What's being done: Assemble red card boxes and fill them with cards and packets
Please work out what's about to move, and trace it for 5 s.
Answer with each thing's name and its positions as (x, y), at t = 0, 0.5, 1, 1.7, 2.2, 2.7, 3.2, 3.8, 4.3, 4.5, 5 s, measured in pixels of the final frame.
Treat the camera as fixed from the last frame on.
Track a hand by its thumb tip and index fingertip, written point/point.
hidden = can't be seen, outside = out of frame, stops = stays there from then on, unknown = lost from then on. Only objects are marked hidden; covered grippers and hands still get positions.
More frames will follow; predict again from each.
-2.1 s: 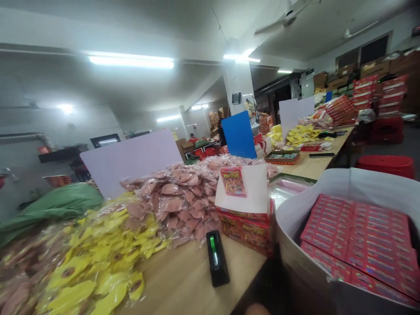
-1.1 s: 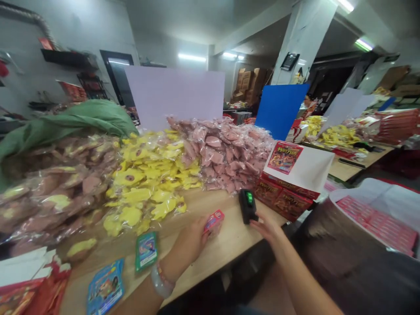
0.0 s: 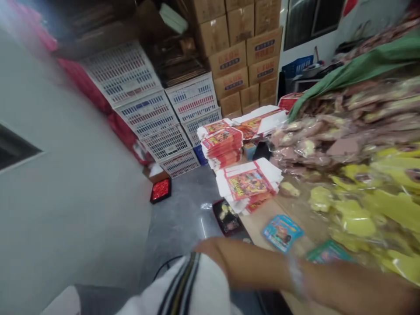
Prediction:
green trading card: (329, 255) (329, 255) (329, 255) (321, 255) (318, 256) hidden hidden hidden hidden hidden hidden

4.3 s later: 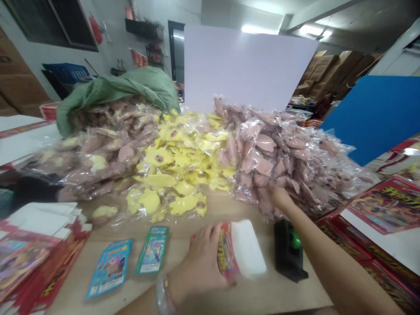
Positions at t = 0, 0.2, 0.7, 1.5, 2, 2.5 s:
red card box: (226, 250) (222, 235) (222, 252) outside outside (252, 266)
pink toy packet: (269, 199) (282, 227) (249, 246) hidden hidden hidden
left hand: (233, 281)/(224, 223) (232, 258)/(222, 213) (244, 287)/(231, 230) outside outside/(210, 290) (241, 289)/(255, 273)
right hand: (268, 191)/(268, 190) (294, 221)/(284, 215) (251, 245)/(245, 232) outside outside (311, 267)/(311, 264)

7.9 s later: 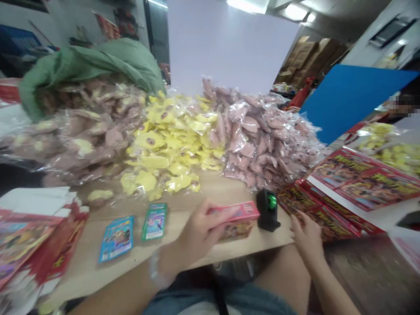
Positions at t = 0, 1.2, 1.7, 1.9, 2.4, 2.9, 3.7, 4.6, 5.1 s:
red card box: (233, 220) (218, 240) (215, 229) (215, 229) (215, 229) (215, 229) (226, 237) (214, 207) (225, 202)
blue trading card: (117, 238) (117, 238) (115, 237) (115, 237) (117, 235) (116, 237) (264, 198) (249, 144) hidden
green trading card: (155, 221) (155, 221) (148, 220) (148, 220) (153, 220) (150, 222) (264, 197) (249, 143) hidden
left hand: (223, 227)/(234, 216) (159, 242)/(163, 217) (123, 249)/(127, 245) unknown
right hand: (285, 218)/(283, 214) (220, 222)/(225, 219) (154, 234)/(149, 230) (153, 232)/(150, 230) (153, 233)/(151, 232) (152, 233)/(152, 233) (271, 197)/(266, 196) (236, 144)/(246, 142) unknown

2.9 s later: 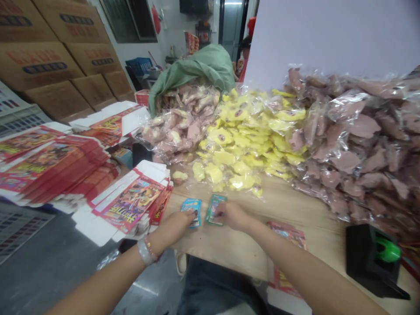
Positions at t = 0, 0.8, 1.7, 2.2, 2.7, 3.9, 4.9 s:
red card box: (287, 258) (300, 263) (283, 219) (296, 218) (272, 215) (316, 314) (292, 297)
blue trading card: (191, 213) (390, 240) (353, 151) hidden hidden hidden hidden
green trading card: (216, 210) (392, 240) (354, 151) hidden hidden hidden hidden
left hand: (193, 223)/(199, 224) (340, 283)/(350, 258) (295, 242)/(286, 192) (289, 231)/(287, 206) (289, 250)/(286, 194) outside/(291, 277) unknown
right hand: (216, 220)/(216, 220) (407, 245)/(389, 238) (328, 149)/(345, 149) unknown

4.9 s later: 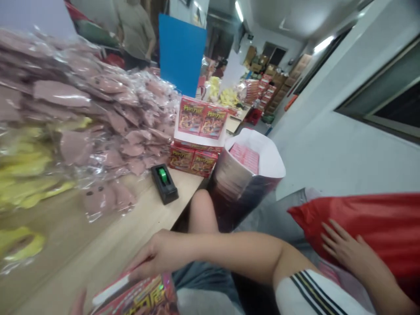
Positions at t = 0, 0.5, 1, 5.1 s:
red card box: (135, 296) (136, 290) (107, 235) hidden
right hand: (132, 283)/(123, 275) (153, 255)/(144, 259) (166, 183)/(166, 186) (135, 257)/(121, 265)

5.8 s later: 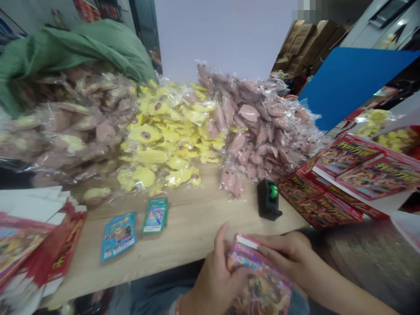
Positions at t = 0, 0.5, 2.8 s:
red card box: (259, 278) (246, 198) (206, 216)
left hand: (249, 267)/(226, 224) (237, 212)/(244, 201) (120, 242)/(126, 241)

